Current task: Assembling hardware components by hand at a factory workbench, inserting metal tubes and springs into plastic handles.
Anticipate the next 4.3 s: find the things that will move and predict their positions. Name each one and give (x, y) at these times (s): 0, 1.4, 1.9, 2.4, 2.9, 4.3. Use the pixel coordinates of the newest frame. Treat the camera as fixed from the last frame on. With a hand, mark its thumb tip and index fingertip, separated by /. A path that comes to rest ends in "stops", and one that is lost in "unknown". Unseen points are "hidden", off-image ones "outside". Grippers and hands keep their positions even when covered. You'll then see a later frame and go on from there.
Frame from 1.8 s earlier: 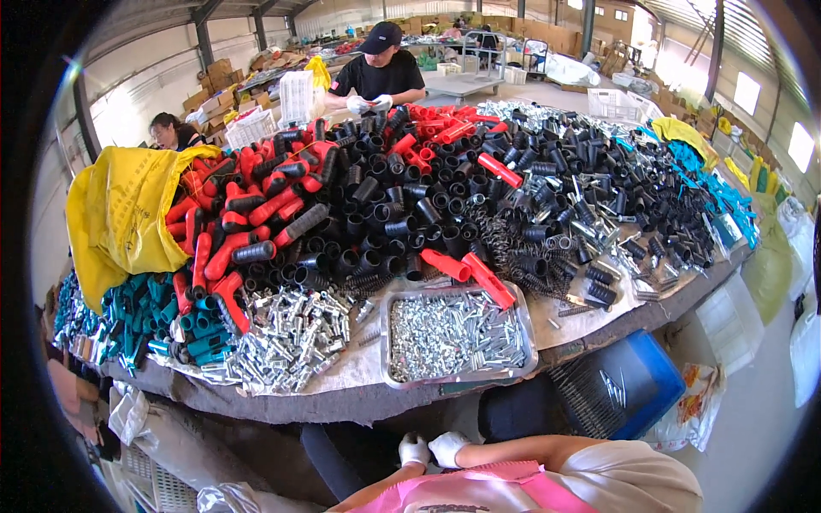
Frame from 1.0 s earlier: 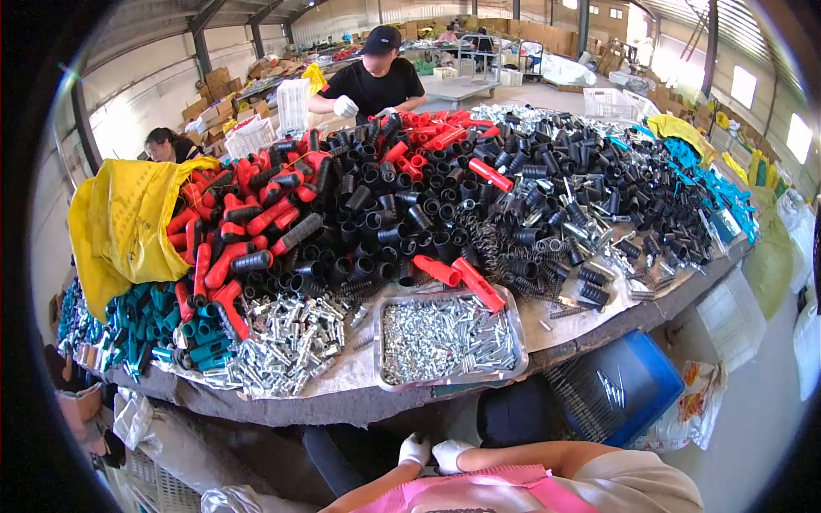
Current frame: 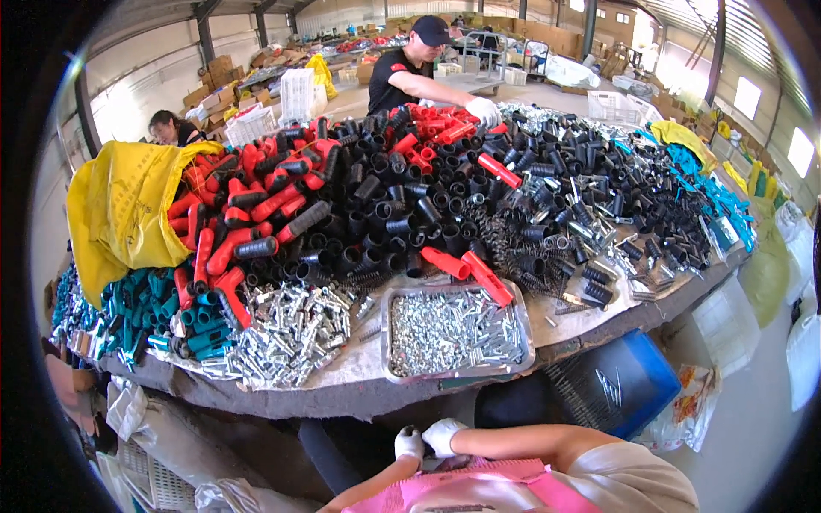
red and black assembled handle tool: (413, 433) (421, 438) (419, 437) (417, 435) (413, 435) (638, 505)
left hand: (416, 430)/(413, 427) (422, 430)/(418, 430) (420, 430)/(416, 430) (417, 429)/(414, 429) (416, 427)/(416, 428) (571, 458)/(589, 450)
right hand: (434, 452)/(434, 444) (432, 457)/(437, 450) (431, 459)/(435, 451) (426, 459)/(431, 446) (426, 460)/(430, 446) outside

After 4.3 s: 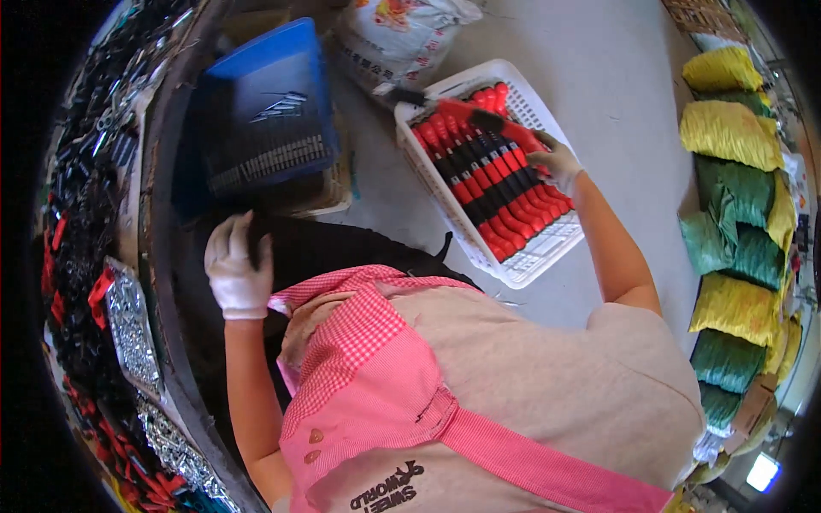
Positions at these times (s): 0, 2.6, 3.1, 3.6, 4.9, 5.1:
red and black assembled handle tool: (480, 118) (521, 152) (505, 146) hidden hidden hidden
left hand: (262, 238)/(252, 216) (142, 393)/(134, 377) (213, 397)/(202, 375) (196, 391)/(181, 376) (165, 403)/(159, 400) (160, 407)/(157, 406)
right hand: (527, 159)/(526, 137) (556, 204)/(556, 204) (422, 154)/(427, 154) (440, 132)/(441, 123) (109, 266)/(110, 261) (95, 152)/(97, 148)

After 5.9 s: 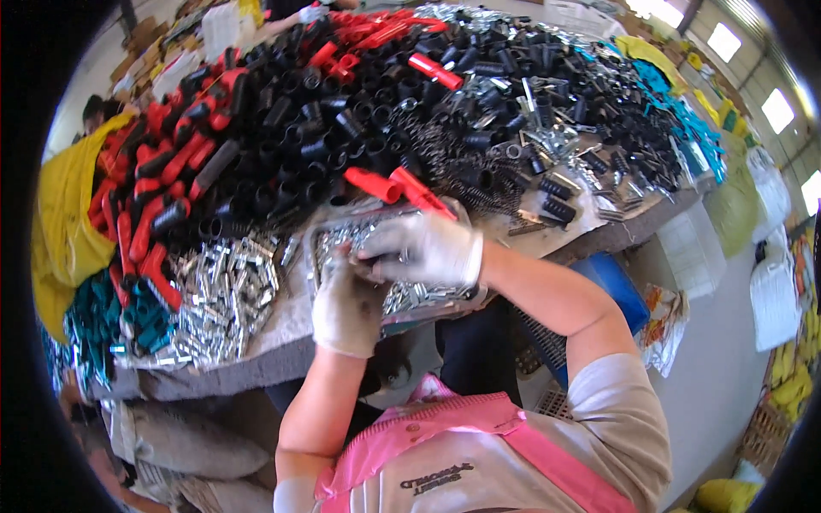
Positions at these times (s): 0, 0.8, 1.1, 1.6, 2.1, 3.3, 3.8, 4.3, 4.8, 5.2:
short silver metal fitting: hidden (265, 294) (297, 315) (309, 352) (354, 371) (416, 398) (405, 396) (406, 393) (396, 403) (360, 419)
long slotted silver metal tube: hidden hidden (425, 239) (350, 371) (398, 362) (433, 359) (423, 360) (423, 357) (424, 357) (388, 379)
thin metal rod with collar: hidden hidden hidden hidden hidden hidden hidden (545, 290) (498, 330) (444, 331)
left hand: (336, 259)/(346, 245) (272, 296)/(264, 284) (265, 316)/(274, 300) (288, 354)/(293, 326) (346, 379)/(348, 358) (423, 376)/(433, 363) (413, 373)/(422, 360) (412, 369)/(422, 359) (405, 373)/(420, 357) (371, 395)/(386, 375)
right hand: (397, 238)/(381, 223) (537, 117)/(540, 113) (500, 220)/(478, 219) (419, 392)/(399, 381) (460, 333)/(461, 310) (450, 341)/(442, 338) (532, 296)/(534, 293) (533, 293)/(537, 290) (525, 326)/(515, 320) (468, 322)/(459, 315)

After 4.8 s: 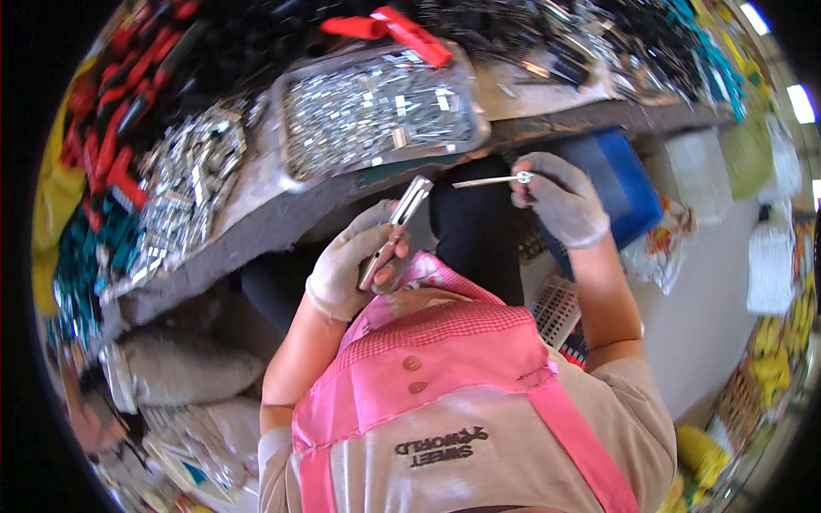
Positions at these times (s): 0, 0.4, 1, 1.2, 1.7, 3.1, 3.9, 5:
short silver metal fitting: (373, 269) (330, 293) (334, 290) (335, 290) (338, 290) (345, 289) (344, 287) (350, 283)
long slotted silver metal tube: (407, 209) (362, 236) (374, 237) (378, 239) (383, 243) (391, 241) stops
thin metal rod with collar: (498, 180) (429, 172) (426, 194) (431, 196) (438, 200) (440, 199) (438, 196) (419, 205)
left hand: (382, 229)/(402, 210) (339, 257)/(360, 234) (352, 259)/(380, 236) (356, 259)/(383, 238) (361, 261)/(388, 242) (367, 259)/(390, 239) (365, 258)/(387, 236) (371, 254)/(397, 228)
right hand: (530, 176)/(517, 169) (460, 159)/(448, 152) (432, 198)/(421, 193) (440, 201)/(424, 195) (447, 205)/(430, 199) (448, 206)/(433, 197) (441, 205)/(429, 196) (425, 219)/(414, 207)

